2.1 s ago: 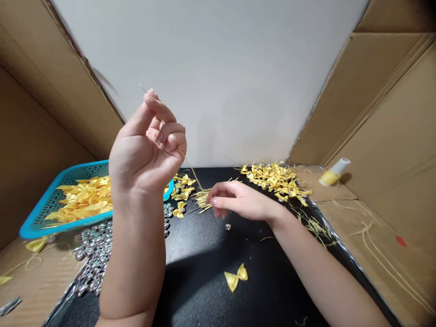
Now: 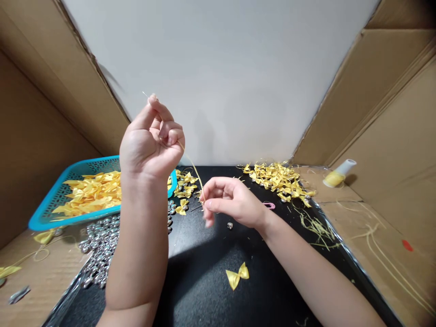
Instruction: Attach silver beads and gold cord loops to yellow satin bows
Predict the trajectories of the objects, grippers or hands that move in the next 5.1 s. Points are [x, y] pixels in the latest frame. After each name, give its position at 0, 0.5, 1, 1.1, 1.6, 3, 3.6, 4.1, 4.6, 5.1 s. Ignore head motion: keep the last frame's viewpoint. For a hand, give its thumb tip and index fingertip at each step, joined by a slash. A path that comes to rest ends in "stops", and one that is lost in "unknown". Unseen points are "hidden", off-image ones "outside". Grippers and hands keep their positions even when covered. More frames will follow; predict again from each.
sewing needle: [146, 95] [114, 88] [111, 87] [111, 86] [171, 101] [174, 90] [178, 85] [185, 89] [173, 93] [168, 95]
yellow thread: [195, 169] [188, 163] [188, 160] [189, 158] [220, 151] [227, 168] [216, 165] [215, 168] [214, 170] [218, 169]
left hand: [156, 102]/[145, 96] [122, 94]/[115, 87] [120, 91]/[113, 88] [121, 92]/[114, 89] [174, 107]/[167, 94] [189, 105]/[175, 96] [199, 105]/[178, 101] [201, 107]/[185, 101] [181, 108]/[176, 96] [173, 107]/[168, 98]
right hand: [202, 207]/[205, 202] [215, 187]/[215, 192] [212, 193]/[215, 191] [209, 194]/[215, 189] [256, 157]/[257, 169] [241, 178]/[239, 176] [225, 169]/[224, 169] [213, 178]/[213, 179] [217, 190]/[223, 192] [225, 189]/[233, 191]

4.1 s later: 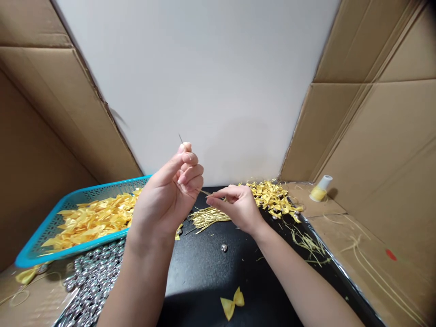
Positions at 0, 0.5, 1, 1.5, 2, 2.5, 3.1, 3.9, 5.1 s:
sewing needle: [181, 139] [172, 135] [168, 137] [175, 137] [172, 139] [169, 137] [177, 140] stops
yellow thread: [205, 193] [206, 193] [210, 192] [218, 165] [211, 177] [212, 185] [216, 176] [218, 189] [215, 190]
left hand: [192, 149]/[181, 147] [178, 145]/[175, 138] [171, 144]/[168, 139] [181, 143]/[181, 143] [177, 144]/[176, 143] [177, 142]/[171, 140] [183, 143]/[179, 142] stops
right hand: [204, 201]/[205, 201] [209, 212]/[214, 213] [216, 210]/[224, 211] [255, 183]/[259, 196] [240, 193]/[244, 205] [237, 195]/[242, 205] [248, 175]/[252, 188] [232, 200]/[230, 205] [227, 198]/[227, 204]

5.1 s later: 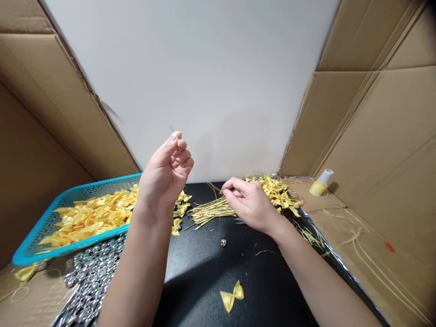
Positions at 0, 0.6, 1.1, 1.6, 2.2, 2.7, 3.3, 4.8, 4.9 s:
sewing needle: [172, 130] [173, 130] [173, 130] [153, 128] [154, 127] [167, 131] [164, 132] [160, 130] [159, 129]
yellow thread: [213, 186] [209, 186] [211, 186] [207, 187] [198, 184] [203, 181] [205, 180] [201, 189] [200, 189]
left hand: [178, 139]/[177, 136] [179, 139]/[178, 137] [179, 140]/[177, 137] [158, 137]/[153, 133] [162, 135]/[155, 131] [180, 136]/[172, 136] [171, 138]/[165, 136] [164, 139]/[161, 134] [163, 139]/[160, 134]
right hand: [225, 193]/[226, 200] [223, 196]/[223, 202] [227, 200]/[228, 204] [223, 204]/[227, 209] [226, 196]/[227, 203] [226, 192]/[227, 199] [225, 192]/[228, 197] [210, 212]/[215, 177] [210, 214]/[214, 178]

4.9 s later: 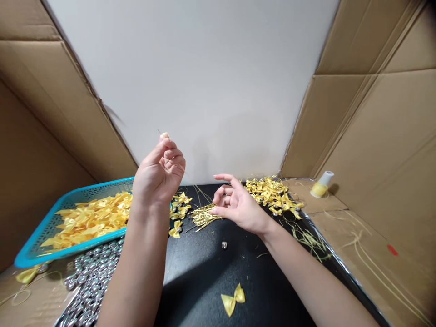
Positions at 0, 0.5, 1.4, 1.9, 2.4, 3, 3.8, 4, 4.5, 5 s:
sewing needle: [160, 132] [156, 132] [164, 132] [165, 132] [175, 134] [171, 134] [162, 132] [160, 132] [166, 133] [160, 131]
yellow thread: [200, 191] [195, 192] [193, 192] [193, 193] [197, 194] [197, 193] [191, 195] stops
left hand: [164, 141]/[161, 137] [165, 137]/[154, 135] [173, 138]/[164, 136] [175, 138]/[166, 135] [183, 144]/[176, 138] [176, 144]/[174, 139] [168, 141]/[164, 136] [164, 141]/[161, 136] [175, 139]/[166, 137] [169, 137]/[158, 134]
right hand: [210, 216]/[214, 180] [208, 222]/[210, 183] [210, 211]/[207, 197] [213, 206]/[208, 199] [192, 214]/[202, 207] [199, 207]/[201, 212] [198, 219]/[203, 222] [205, 219]/[209, 222] [207, 225]/[212, 228] [217, 225]/[216, 229]

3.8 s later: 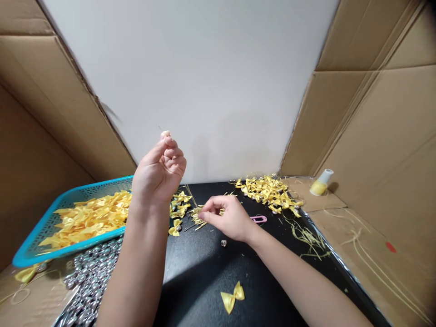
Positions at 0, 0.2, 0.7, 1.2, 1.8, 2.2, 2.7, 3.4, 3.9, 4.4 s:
sewing needle: [161, 130] [158, 129] [165, 131] [159, 129] [195, 136] [185, 134] [186, 134] [159, 127] [158, 129] [149, 126]
yellow thread: [191, 193] [193, 193] [195, 194] [192, 195] [200, 178] [208, 189] [203, 191] [211, 191] [206, 192] [201, 187]
left hand: [167, 139]/[163, 134] [163, 139]/[160, 134] [174, 137]/[164, 135] [168, 134]/[157, 132] [195, 142]/[194, 144] [192, 140]/[188, 142] [190, 142]/[188, 141] [167, 138]/[161, 132] [162, 137]/[160, 131] [154, 135]/[150, 131]
right hand: [198, 217]/[203, 220] [205, 218]/[209, 221] [207, 223]/[212, 227] [217, 223]/[216, 227] [204, 190]/[202, 195] [226, 228]/[231, 233] [230, 184]/[229, 180] [222, 206]/[226, 213] [238, 230]/[243, 234] [246, 232]/[250, 234]

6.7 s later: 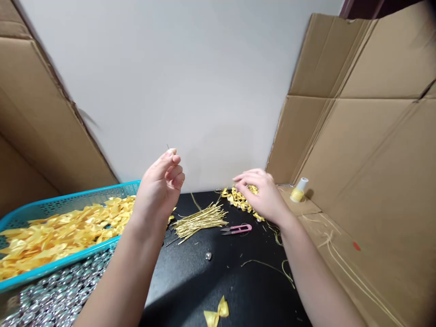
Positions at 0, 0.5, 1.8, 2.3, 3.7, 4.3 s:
sewing needle: [168, 147] [179, 151] [186, 150] [183, 151] [179, 150] [178, 151]
yellow thread: [196, 202] [208, 198] [201, 202] [191, 195] [191, 199] [192, 202]
left hand: [177, 153]/[172, 154] [187, 157]/[184, 157] [190, 154]/[188, 157] [187, 154]/[188, 157] [183, 153]/[181, 155] [181, 155]/[180, 154]
right hand: [240, 187]/[243, 200] [276, 160]/[275, 175] [222, 204]/[221, 202] [188, 222]/[192, 227] [193, 227]/[194, 233] [199, 232]/[197, 236]

